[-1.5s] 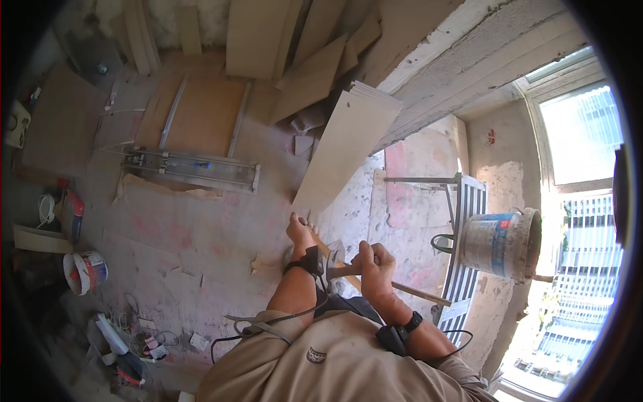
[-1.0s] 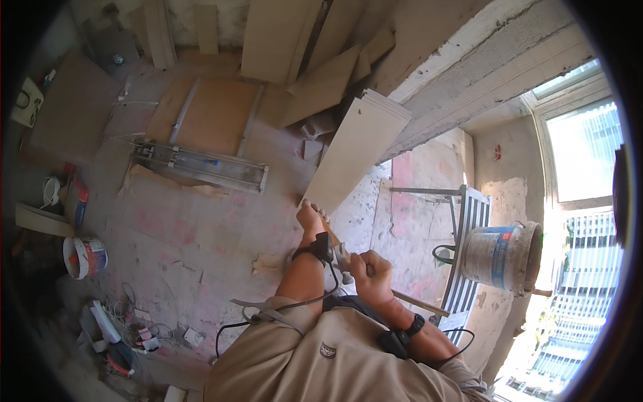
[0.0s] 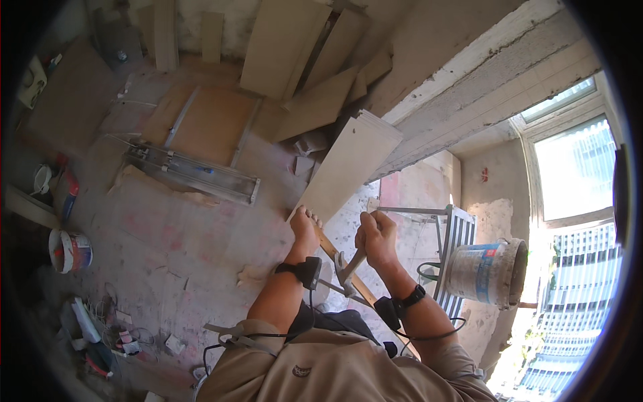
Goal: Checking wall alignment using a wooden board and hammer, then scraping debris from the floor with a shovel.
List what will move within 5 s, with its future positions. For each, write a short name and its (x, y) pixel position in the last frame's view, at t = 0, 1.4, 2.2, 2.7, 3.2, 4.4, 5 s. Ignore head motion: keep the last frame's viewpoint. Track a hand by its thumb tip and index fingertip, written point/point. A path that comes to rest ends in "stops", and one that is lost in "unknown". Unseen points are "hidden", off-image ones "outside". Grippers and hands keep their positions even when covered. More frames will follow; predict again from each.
long wooden board: (354, 278) (359, 315) (385, 348) (389, 365) (432, 392) hidden outside
claw hammer: (353, 265) hidden (361, 367) (357, 369) (393, 400) outside outside
left hand: (303, 201)/(306, 212) (277, 219)/(279, 228) (237, 191)/(239, 196) (245, 172)/(241, 182) (380, 320)/(385, 299) unknown
right hand: (364, 211)/(363, 224) (358, 293)/(364, 289) (393, 349)/(384, 355) (393, 363)/(390, 363) (436, 396)/(431, 391) outside outside

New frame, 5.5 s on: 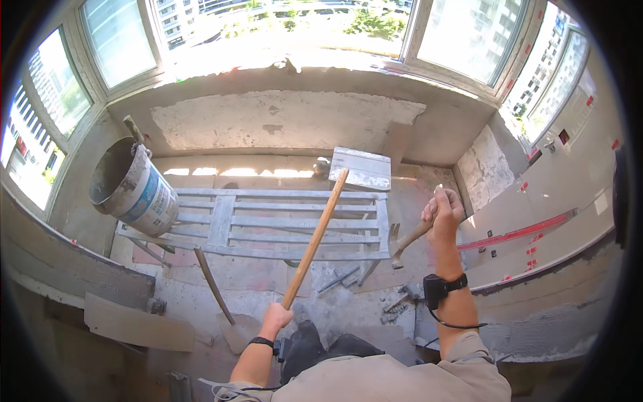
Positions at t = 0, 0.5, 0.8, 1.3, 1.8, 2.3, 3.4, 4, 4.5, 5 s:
long wooden board: (287, 299) (280, 305) (277, 310) (286, 311) (284, 312) (286, 310) (295, 317) (294, 319) (295, 319) (274, 308)
claw hammer: (412, 237) (348, 188) (328, 173) (315, 169) (310, 170) (328, 182) (317, 188) (327, 185) (332, 183) (341, 172)
left hand: (290, 311)/(285, 313) (279, 314)/(275, 315) (275, 317)/(269, 318) (281, 321)/(276, 323) (280, 323)/(276, 324) (279, 321)/(275, 322) (288, 329)/(286, 330) (288, 328)/(286, 328) (289, 329)/(287, 329) (273, 319)/(269, 319)
right hand: (439, 186)/(437, 198) (354, 148)/(355, 157) (308, 150)/(314, 159) (293, 166)/(302, 171) (319, 175)/(321, 174) (348, 180)/(351, 180) (332, 178)/(334, 176) (340, 172)/(342, 170) (350, 164)/(351, 160) (364, 169)/(366, 161)

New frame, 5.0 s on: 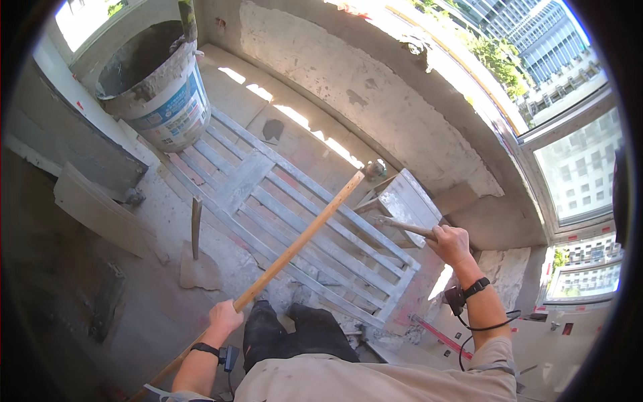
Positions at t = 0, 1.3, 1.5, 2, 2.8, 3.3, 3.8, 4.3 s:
long wooden board: (246, 297) (263, 270) (263, 272) (270, 260) stops
claw hammer: (407, 227) (375, 305) (351, 303) (328, 301) (347, 315) (378, 304) stops
left hand: (239, 310)/(235, 305) (264, 278)/(252, 272) (256, 273)/(251, 265) (278, 275)/(283, 282) (335, 288)/(330, 295) (256, 295)/(261, 296) (315, 298)/(321, 298) (258, 313)/(265, 317)
right hand: (428, 238)/(437, 234) (394, 324)/(405, 320) (373, 319)/(383, 313) (352, 313)/(364, 308) (358, 333)/(371, 328) (379, 319)/(374, 322) (331, 298)/(321, 297) (262, 307)/(256, 301)

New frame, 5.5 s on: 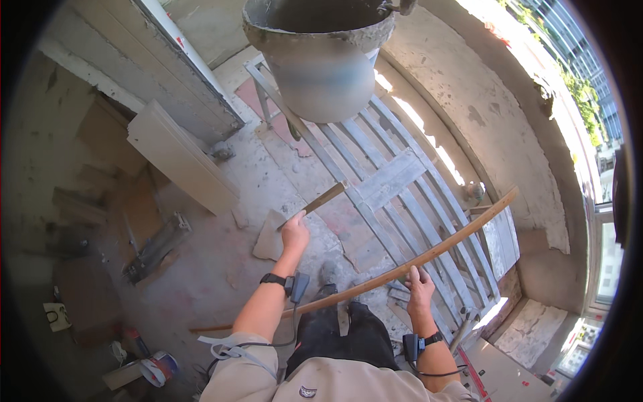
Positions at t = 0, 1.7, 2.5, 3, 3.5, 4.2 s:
long wooden board: (387, 277) hidden (62, 340) (88, 289) (87, 279) (76, 36)
short wooden stick: (313, 205) (134, 370) (103, 388) (115, 389) (230, 293) hidden
left hand: (304, 219)/(301, 207) (148, 371)/(142, 370) (87, 372)/(85, 367) (96, 376)/(99, 367) (241, 301)/(235, 292) (277, 251)/(276, 250)

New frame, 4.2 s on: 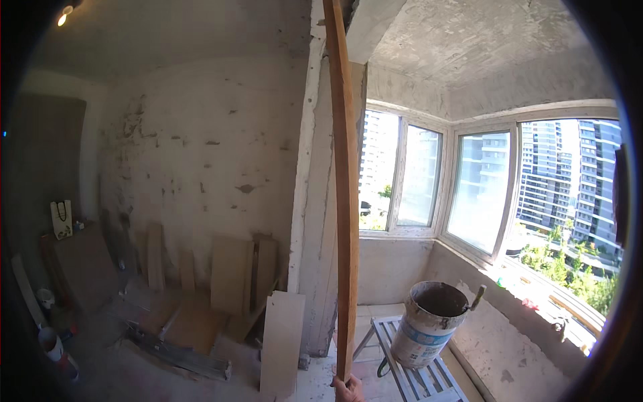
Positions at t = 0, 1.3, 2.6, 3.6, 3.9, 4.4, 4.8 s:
long wooden board: (347, 231) (396, 293) (403, 309) (385, 309) (365, 303) (359, 303) (369, 305)
short wooden stick: hidden (345, 394) (347, 392) (339, 387) (333, 387) (322, 386) (332, 386)
left hand: outside (347, 396)/(345, 392) (350, 391)/(353, 383) (349, 384)/(346, 381) (346, 383)/(342, 380) (337, 386)/(332, 383) (343, 386)/(337, 383)
right hand: (334, 378)/(333, 378) (368, 324)/(365, 330) (367, 328)/(366, 333) (353, 330)/(357, 329) stops

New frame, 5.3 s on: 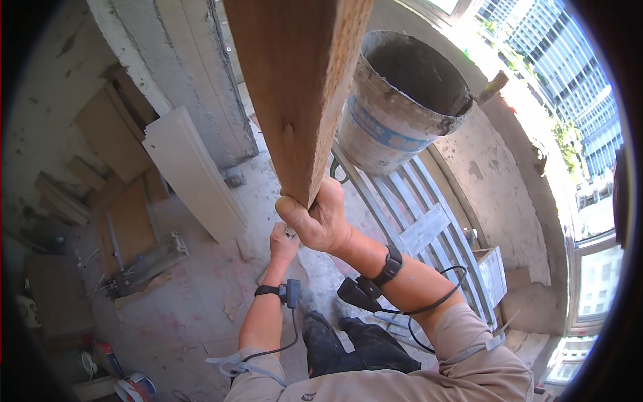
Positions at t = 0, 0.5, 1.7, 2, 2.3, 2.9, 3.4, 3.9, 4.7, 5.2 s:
long wooden board: (299, 116) (300, 119) (319, 114) (324, 109) (333, 110) (368, 114) (393, 119) (389, 132) (368, 130) (361, 143)
short wooden stick: (290, 231) (292, 232) (296, 232) (296, 230) (297, 234) (309, 234) (311, 234) (308, 232) stops
left hand: (300, 228)/(291, 223) (304, 227)/(295, 219) (303, 232)/(296, 224) (306, 231)/(298, 223) (302, 229)/(299, 222) (316, 231)/(308, 211) (316, 238)/(321, 215) (318, 227)/(310, 208) (325, 226)/(322, 215) (326, 225)/(320, 213)
right hand: (273, 204)/(292, 192) (276, 207)/(293, 194) (278, 203)/(289, 188) (282, 200)/(292, 183) (285, 197)/(292, 177) (290, 198)/(297, 189) (305, 203)/(309, 197) (306, 187)/(305, 190) (316, 176)/(307, 169) (324, 181)/(311, 169)

